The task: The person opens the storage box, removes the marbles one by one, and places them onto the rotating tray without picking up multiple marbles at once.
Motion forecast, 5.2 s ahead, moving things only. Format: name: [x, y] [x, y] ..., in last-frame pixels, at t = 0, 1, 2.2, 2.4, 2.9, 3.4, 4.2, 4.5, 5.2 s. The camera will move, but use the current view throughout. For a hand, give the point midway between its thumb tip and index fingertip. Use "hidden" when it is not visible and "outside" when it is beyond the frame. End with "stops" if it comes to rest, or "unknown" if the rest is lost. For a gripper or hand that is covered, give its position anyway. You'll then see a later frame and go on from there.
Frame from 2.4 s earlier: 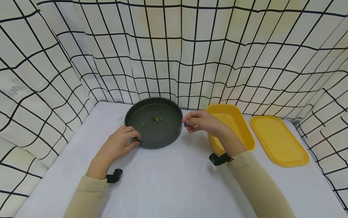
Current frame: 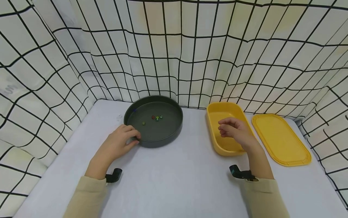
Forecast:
right hand: [212, 125] [217, 136] [214, 147] [215, 149] [216, 149] [215, 149] [215, 146] [215, 142] [211, 130]

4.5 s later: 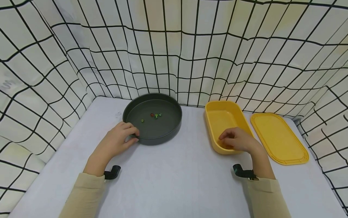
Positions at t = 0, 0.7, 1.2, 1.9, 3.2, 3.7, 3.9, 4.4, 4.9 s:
dark green marble: hidden [215, 129] [201, 130] [174, 125] [159, 127] hidden hidden hidden hidden
right hand: [214, 140] [210, 128] [196, 129] [171, 123] [154, 123] [153, 126] [153, 127] [153, 127] [159, 121]

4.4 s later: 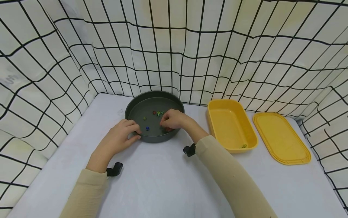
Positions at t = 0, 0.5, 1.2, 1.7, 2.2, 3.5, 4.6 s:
right hand: [155, 125] [162, 119] [212, 117] [220, 120] [221, 126] [219, 133] [217, 144]

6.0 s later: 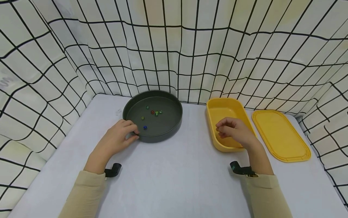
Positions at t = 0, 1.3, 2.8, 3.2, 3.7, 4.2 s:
yellow-green marble: [217, 129] [192, 122] [162, 120] [158, 121] hidden hidden
right hand: [211, 128] [186, 119] [157, 118] [152, 119] [149, 124] [149, 126]

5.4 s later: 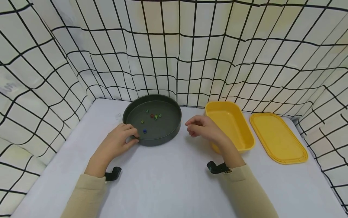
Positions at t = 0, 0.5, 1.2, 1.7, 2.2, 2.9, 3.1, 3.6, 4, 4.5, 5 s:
clear greenish marble: hidden hidden hidden hidden hidden hidden hidden hidden [219, 126] [222, 118] [214, 114]
right hand: [181, 126] [202, 124] [211, 130] [208, 138] [211, 145] [211, 140] [211, 138] [212, 129] [213, 124] [213, 116] [207, 112]

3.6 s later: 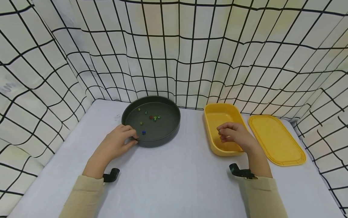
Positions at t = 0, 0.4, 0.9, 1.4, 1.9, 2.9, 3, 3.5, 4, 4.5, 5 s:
clear greenish marble: hidden [218, 127] [221, 119] [213, 115] [190, 121] [161, 129] [159, 129] [154, 130] hidden hidden hidden
right hand: [211, 130] [212, 125] [212, 117] [206, 114] [184, 118] [155, 126] [153, 126] [147, 127] [146, 130] [145, 133] [145, 133]

